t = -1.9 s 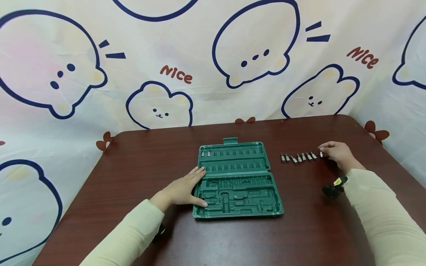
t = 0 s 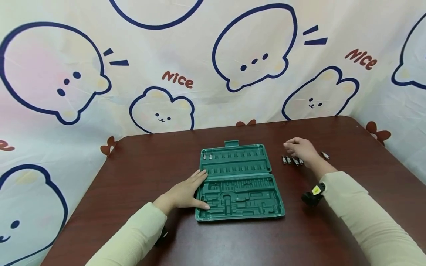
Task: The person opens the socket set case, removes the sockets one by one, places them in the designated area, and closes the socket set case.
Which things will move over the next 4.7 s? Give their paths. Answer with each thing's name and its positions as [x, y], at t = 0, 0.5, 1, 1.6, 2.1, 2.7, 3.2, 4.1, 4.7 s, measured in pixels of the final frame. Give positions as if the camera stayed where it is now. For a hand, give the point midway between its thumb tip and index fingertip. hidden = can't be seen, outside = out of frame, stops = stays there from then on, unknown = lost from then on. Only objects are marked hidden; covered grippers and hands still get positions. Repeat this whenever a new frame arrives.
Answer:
small silver bit socket: [210, 157] [210, 157] [210, 157] [210, 157] [209, 157] [209, 156] [214, 149] [263, 146] [312, 147]
right hand: [280, 143] [239, 146] [212, 150] [206, 152] [205, 155] [204, 151] [210, 144] [259, 140] [308, 141]

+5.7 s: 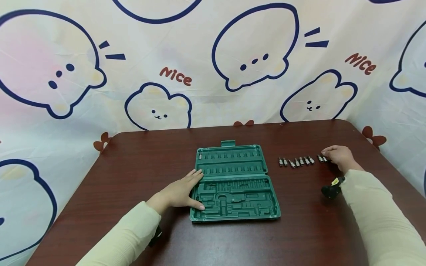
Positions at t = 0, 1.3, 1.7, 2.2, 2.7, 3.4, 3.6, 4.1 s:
right hand: [318, 152] [281, 142] [250, 144] [222, 148] [203, 148] [198, 151] stops

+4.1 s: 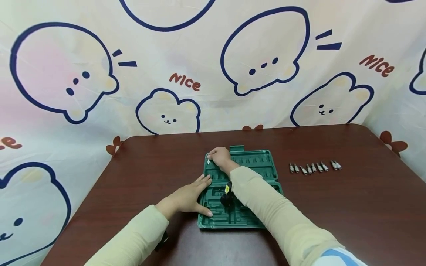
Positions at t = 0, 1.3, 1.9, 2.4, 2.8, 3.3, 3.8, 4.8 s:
small silver bit socket: [209, 161] [272, 150] [332, 153] [349, 163] stops
right hand: [204, 156] [268, 143] [325, 145] [341, 156] [338, 158] [341, 157] [328, 151] [263, 153]

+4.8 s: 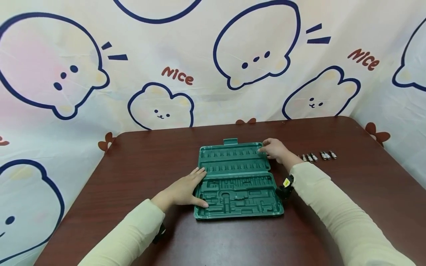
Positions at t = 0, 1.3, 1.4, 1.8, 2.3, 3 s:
green socket set case: [236, 180] [237, 178] [238, 179] [239, 182] [239, 195] [236, 196]
right hand: [256, 146] [261, 143] [263, 145] [267, 154] [267, 188] [263, 205]

